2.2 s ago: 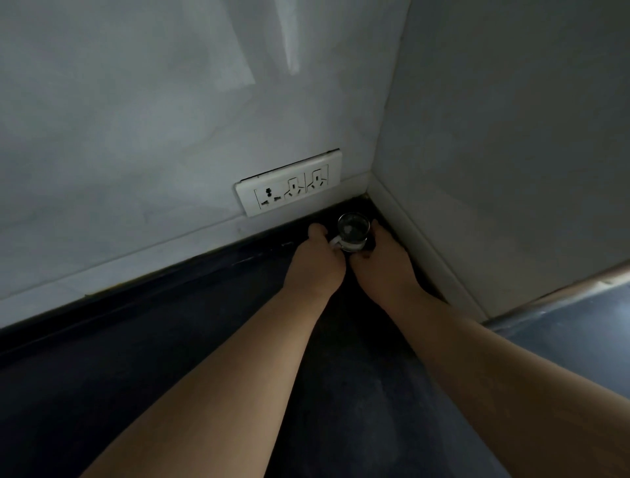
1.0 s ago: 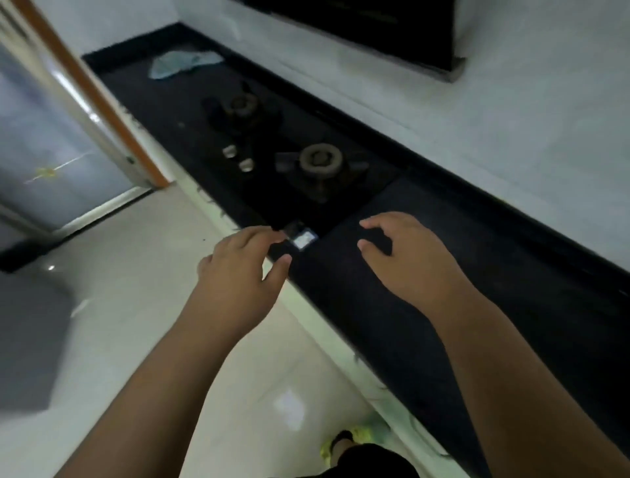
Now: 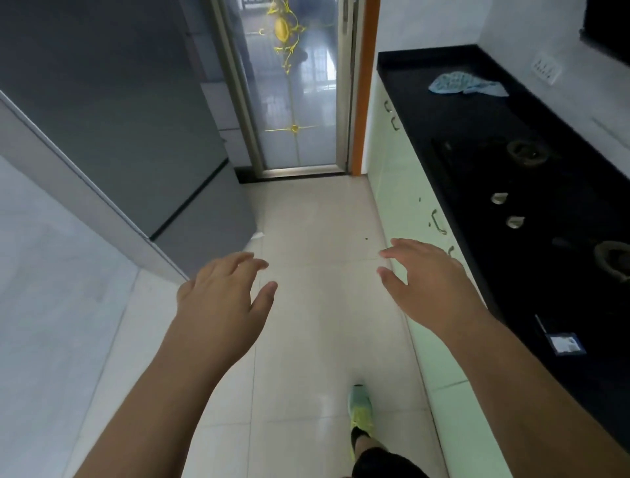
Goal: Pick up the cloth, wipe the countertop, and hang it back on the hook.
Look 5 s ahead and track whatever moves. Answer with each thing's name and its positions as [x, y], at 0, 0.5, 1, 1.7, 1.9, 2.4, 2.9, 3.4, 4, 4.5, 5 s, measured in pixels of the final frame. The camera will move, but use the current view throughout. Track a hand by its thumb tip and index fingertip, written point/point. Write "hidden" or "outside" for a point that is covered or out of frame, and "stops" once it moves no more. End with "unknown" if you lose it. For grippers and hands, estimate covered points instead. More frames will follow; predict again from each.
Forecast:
light blue polka-dot cloth: [465, 85] [465, 85] [465, 85] [465, 85] [465, 85] [465, 85] [465, 85] [465, 85] [465, 85] [456, 59] [429, 53]
left hand: [269, 282]/[265, 263] [289, 157]/[283, 154] [282, 82]/[281, 81] [295, 35]/[294, 37] [304, 21]/[304, 23] [357, 4]/[363, 6] [384, 4]/[391, 7] [412, 19]/[418, 22] [427, 47]/[437, 48] [420, 58]/[440, 48] [433, 43]/[436, 46]
right hand: [383, 267]/[380, 250] [359, 153]/[357, 148] [334, 88]/[337, 84] [331, 52]/[335, 51] [336, 38]/[341, 37] [379, 24]/[389, 23] [392, 26]/[403, 28] [418, 42]/[428, 45] [429, 74]/[436, 82] [437, 49]/[442, 47] [439, 20]/[440, 12]

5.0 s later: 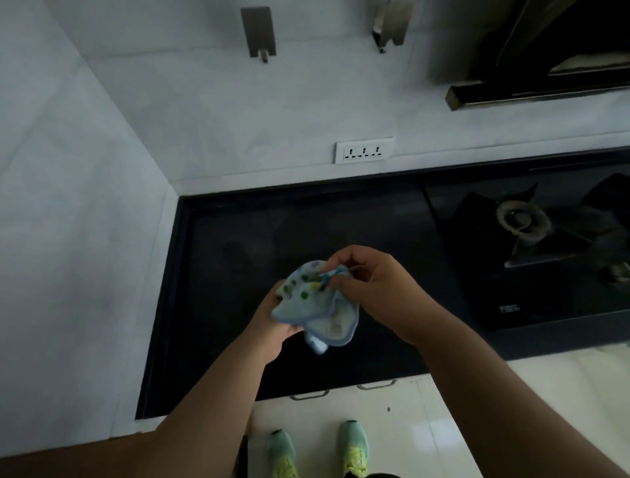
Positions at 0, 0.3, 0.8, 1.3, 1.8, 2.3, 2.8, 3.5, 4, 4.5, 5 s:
light blue polka-dot cloth: [317, 304] [339, 263] [434, 250] [584, 397] outside outside outside outside outside outside outside
left hand: [304, 292]/[311, 286] [320, 253]/[331, 228] [458, 288]/[465, 193] [587, 397]/outside outside outside outside outside outside outside outside
right hand: [338, 279]/[326, 273] [362, 281]/[359, 247] [463, 260]/[475, 230] [623, 437]/outside outside outside outside outside outside outside outside

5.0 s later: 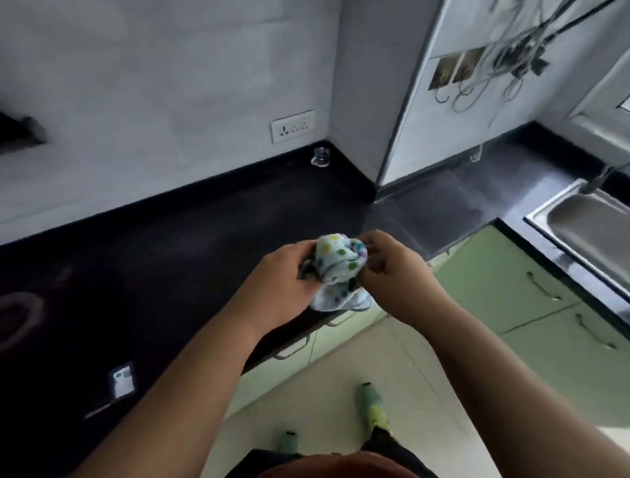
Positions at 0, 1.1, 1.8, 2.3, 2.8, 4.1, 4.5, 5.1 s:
light blue polka-dot cloth: [340, 269] [291, 260] [290, 254] [287, 256] [274, 243] [281, 260] [266, 257] [261, 219]
left hand: [330, 271]/[337, 244] [236, 260]/[229, 234] [215, 252]/[207, 257] [195, 266]/[192, 263] [178, 251]/[192, 250] [268, 256]/[248, 244] [261, 254]/[238, 240] [257, 209]/[240, 200]
right hand: [360, 269]/[352, 250] [337, 225]/[337, 228] [339, 232]/[322, 204] [346, 196]/[338, 198] [334, 192]/[324, 192] [278, 242]/[287, 222] [262, 246]/[268, 223] [263, 207]/[265, 192]

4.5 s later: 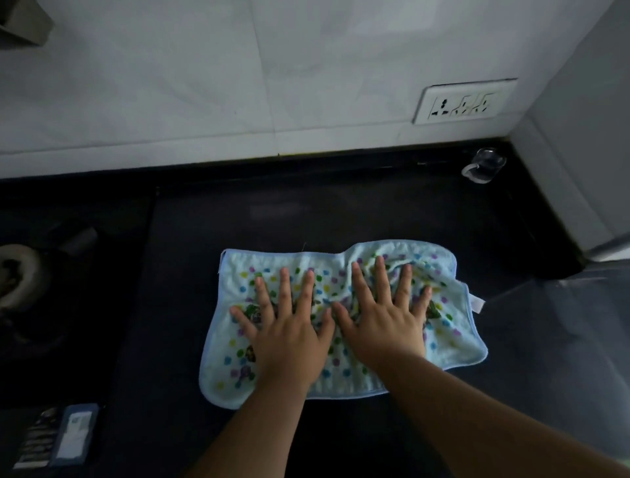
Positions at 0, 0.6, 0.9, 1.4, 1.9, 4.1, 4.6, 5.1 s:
light blue polka-dot cloth: [337, 317] [354, 241] [398, 239] [293, 246] [284, 322] [413, 360] hidden hidden
left hand: [331, 308]/[307, 270] [354, 225]/[335, 200] [397, 227]/[384, 202] [289, 231]/[276, 205] [282, 313]/[258, 288] [380, 294]/[384, 296] unknown
right hand: [338, 299]/[361, 259] [363, 225]/[375, 200] [408, 228]/[430, 204] [301, 229]/[324, 202] [290, 304]/[304, 266] [424, 304]/[397, 284] unknown

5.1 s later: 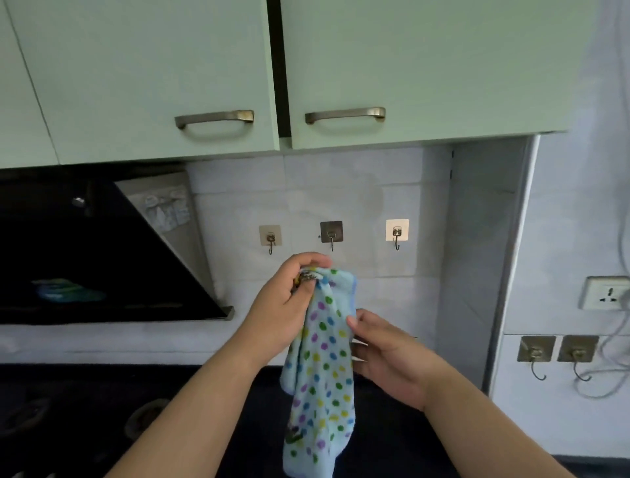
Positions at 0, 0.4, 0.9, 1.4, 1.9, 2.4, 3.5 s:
light blue polka-dot cloth: [321, 370] [361, 373] [353, 362] [369, 376] [313, 336] [284, 299] [275, 286]
left hand: [311, 276]/[330, 259] [331, 374]/[337, 409] [320, 339]/[342, 348] [311, 369]/[344, 391] [243, 315]/[254, 314] [249, 276]/[248, 268] [256, 277]/[259, 274]
right hand: [342, 323]/[331, 326] [344, 276]/[337, 282] [376, 290]/[393, 311] [362, 268]/[358, 292] [345, 279]/[338, 278] [328, 259]/[327, 260] [294, 279]/[293, 279]

